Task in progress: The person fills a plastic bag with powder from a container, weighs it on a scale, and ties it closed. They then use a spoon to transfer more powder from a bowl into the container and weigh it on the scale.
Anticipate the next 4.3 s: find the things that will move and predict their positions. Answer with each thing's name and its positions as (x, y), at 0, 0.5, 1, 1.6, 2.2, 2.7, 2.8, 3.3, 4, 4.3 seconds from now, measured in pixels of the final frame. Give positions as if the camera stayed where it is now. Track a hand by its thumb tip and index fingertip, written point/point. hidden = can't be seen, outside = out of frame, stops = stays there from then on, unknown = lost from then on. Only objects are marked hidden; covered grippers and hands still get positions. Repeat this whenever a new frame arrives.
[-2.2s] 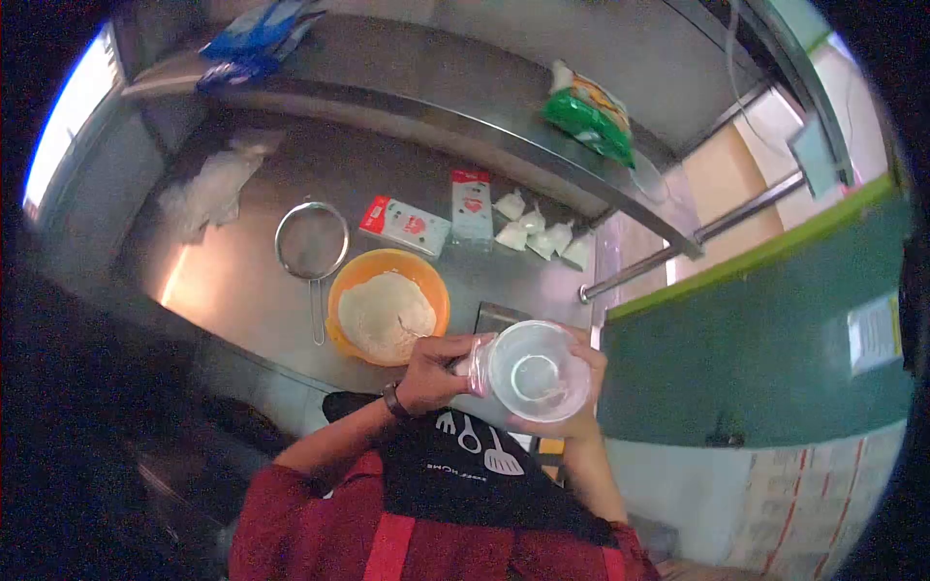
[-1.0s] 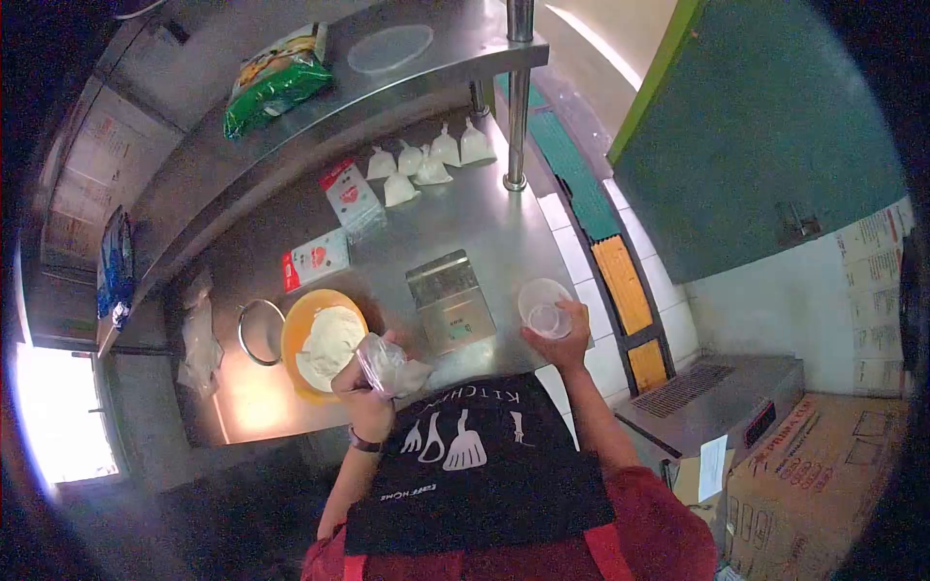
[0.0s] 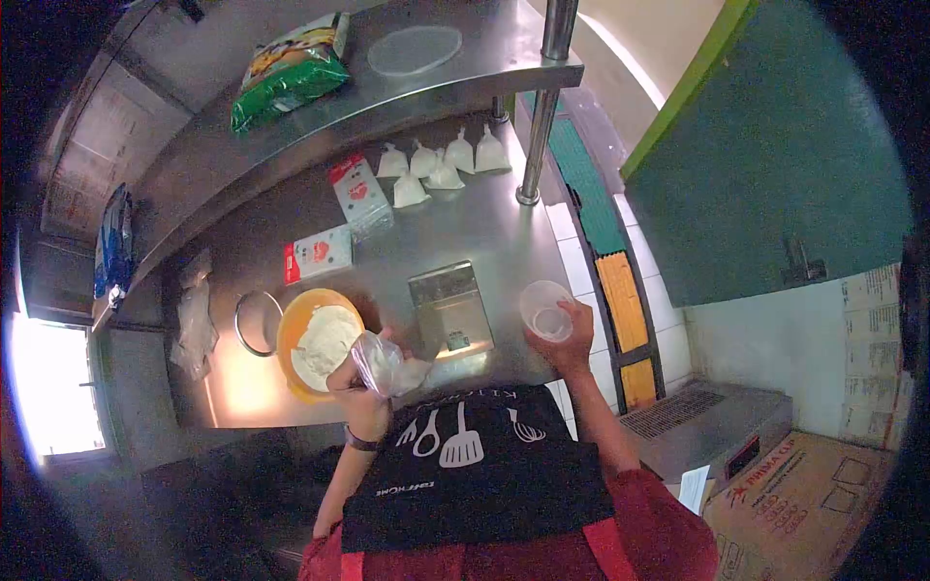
clear plastic cup: (546, 311) (565, 307) (553, 308) (551, 316) (553, 317) (553, 315) (552, 315) (548, 319) (549, 318) (519, 311)
left hand: (391, 359)/(382, 334) (395, 375)/(385, 345) (379, 377)/(375, 350) (388, 374)/(375, 344) (383, 382)/(372, 343) (381, 376)/(371, 340) (383, 370)/(370, 338) (380, 368)/(372, 343) (392, 374)/(377, 339) (399, 377)/(386, 340)
right hand: (535, 326)/(562, 299) (548, 321)/(584, 294) (543, 322)/(570, 295) (543, 328)/(570, 302) (535, 327)/(572, 304) (535, 327)/(572, 303) (533, 327)/(570, 304) (530, 332)/(566, 308) (533, 333)/(569, 307) (501, 343)/(551, 266)

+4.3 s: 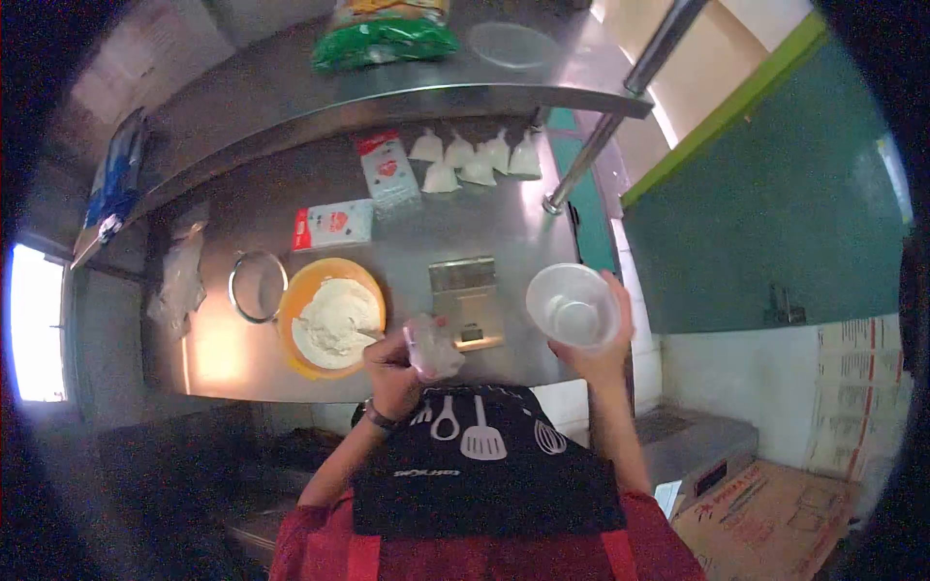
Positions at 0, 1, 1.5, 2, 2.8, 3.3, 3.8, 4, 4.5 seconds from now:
clear plastic cup: (571, 306) (322, 438) (310, 415) (569, 330) (479, 289) (468, 281) stops
small plastic bag of white powder: (433, 350) (389, 382) (359, 383) (331, 361) (353, 385) (370, 390) (413, 387) (416, 389) (406, 385)
left hand: (441, 358)/(427, 319) (402, 405)/(390, 347) (374, 408)/(357, 346) (307, 364)/(311, 318) (330, 389)/(318, 342) (373, 392)/(359, 363) (419, 405)/(416, 364) (418, 408)/(414, 371) (407, 404)/(405, 374)
right hand: (551, 334)/(601, 271) (364, 464)/(258, 425) (360, 453)/(252, 412) (541, 349)/(597, 335) (471, 317)/(503, 281) (501, 349)/(533, 317) (429, 377)/(423, 382) (438, 383)/(428, 382) (411, 381)/(404, 366)

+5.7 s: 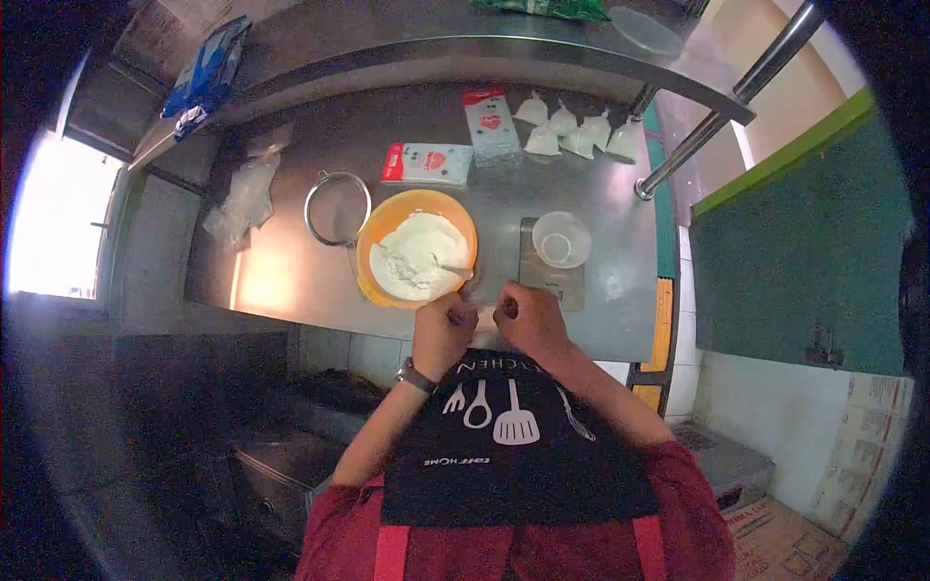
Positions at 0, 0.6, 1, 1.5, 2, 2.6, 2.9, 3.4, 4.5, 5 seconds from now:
small plastic bag of white powder: (485, 320) (485, 319) (486, 313) (488, 312) (503, 313) (494, 313) (484, 308) (541, 223) (587, 327) (632, 293)
left hand: (470, 309)/(464, 312) (475, 316)/(476, 300) (471, 306)/(474, 283) (461, 306)/(467, 307) (475, 319)/(469, 316) (471, 318)/(465, 312) (491, 337)/(474, 275) (557, 263)/(573, 238) (614, 319)/(624, 335) (617, 291)/(642, 302)
right hand: (499, 309)/(506, 303) (501, 308)/(503, 299) (504, 311)/(503, 299) (522, 323)/(518, 317) (518, 334)/(520, 294) (478, 318)/(476, 310) (472, 290)/(474, 289) (505, 197)/(520, 213) (559, 194)/(597, 258) (673, 271)/(704, 228)

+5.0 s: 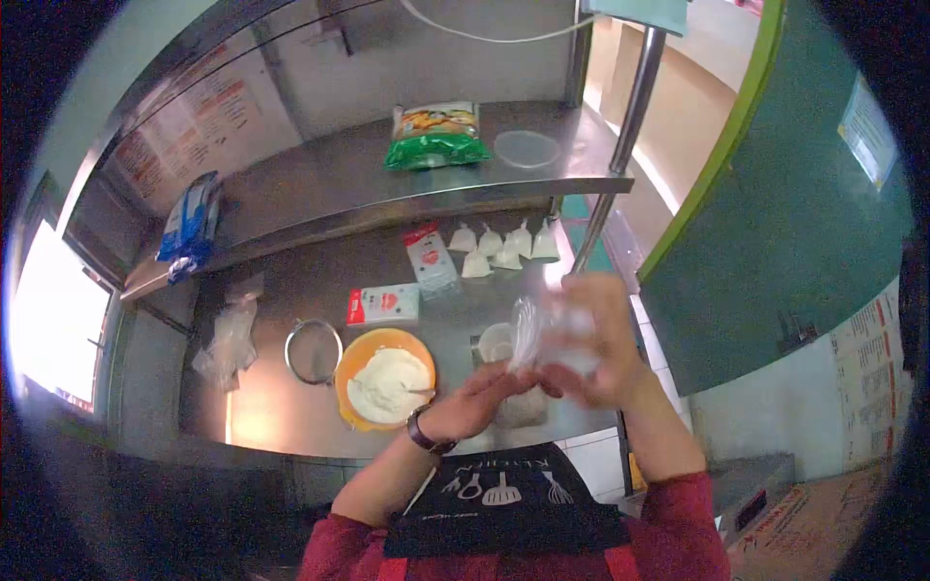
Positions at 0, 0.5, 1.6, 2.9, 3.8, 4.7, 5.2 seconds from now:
small plastic bag of white powder: (526, 370) (628, 419) (482, 444) (330, 433) (409, 428) (473, 426) (470, 434)
left hand: (522, 373)/(550, 375) (625, 409)/(633, 412) (487, 447)/(478, 440) (317, 439)/(313, 416) (403, 433)/(394, 433) (449, 403)/(443, 412) (455, 417)/(441, 436)
right hand: (539, 346)/(551, 310) (641, 403)/(621, 389) (493, 442)/(486, 439) (325, 429)/(341, 424) (408, 409)/(418, 416) (465, 387)/(474, 389) (457, 400)/(459, 397)

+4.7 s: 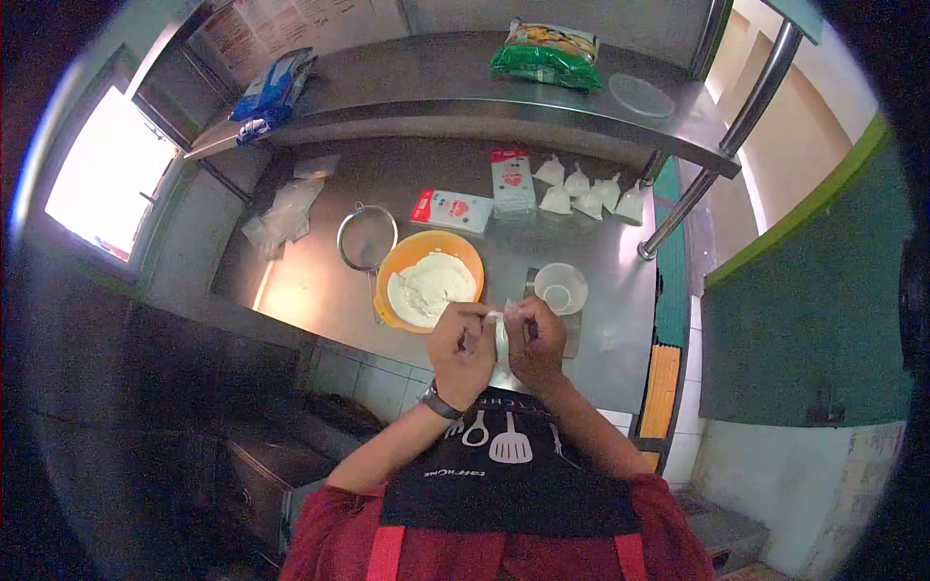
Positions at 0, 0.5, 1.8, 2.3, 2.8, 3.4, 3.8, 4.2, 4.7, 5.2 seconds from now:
small plastic bag of white powder: (503, 352) (497, 359) (483, 359) (488, 347) (485, 352) (485, 357) (489, 356) (477, 363) (483, 367) (496, 359)
left hand: (487, 319)/(478, 325) (488, 334)/(467, 349) (475, 334)/(466, 336) (487, 357)/(481, 351) (483, 344)/(473, 342) (482, 349)/(480, 341) (483, 352)/(480, 343) (477, 355)/(476, 348) (477, 351)/(475, 356) (482, 349)/(479, 353)
right hand: (509, 308)/(517, 314) (496, 318)/(499, 316) (493, 341)/(490, 331) (487, 344)/(497, 341) (482, 347)/(495, 345) (489, 353)/(506, 355) (488, 346)/(506, 350) (484, 354)/(481, 348) (487, 351)/(492, 350) (493, 354)/(498, 345)

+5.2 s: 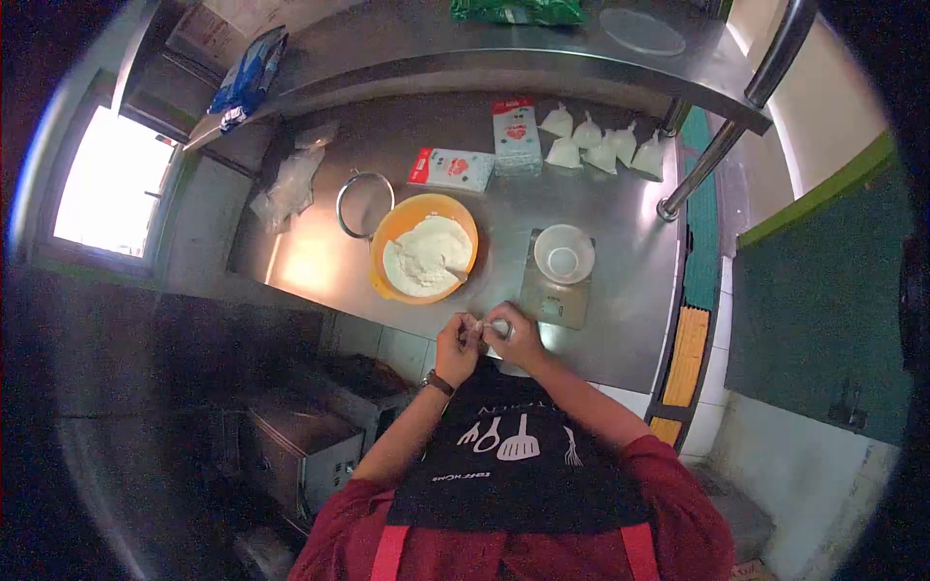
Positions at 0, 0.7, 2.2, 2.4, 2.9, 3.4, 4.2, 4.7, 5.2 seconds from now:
small plastic bag of white powder: (494, 330) (530, 263) (627, 169) stops
metal spoon: (455, 272) (455, 272) (455, 272) (456, 272) (416, 253) (398, 266) (411, 237) (392, 249) (454, 228)
left hand: (477, 320)/(474, 324) (424, 350)/(420, 346) (102, 377)/(100, 355) (109, 351)/(109, 331) (384, 277)/(403, 273) (410, 277)/(429, 275) (408, 268)/(422, 271) stops
right hand: (488, 326)/(493, 317) (549, 248)/(563, 243) (493, 295)/(502, 271) (459, 288)/(471, 265) (420, 258)/(419, 248) (406, 250)/(407, 251) (415, 227)/(412, 230) (403, 234)/(399, 236) (464, 206)/(461, 210)

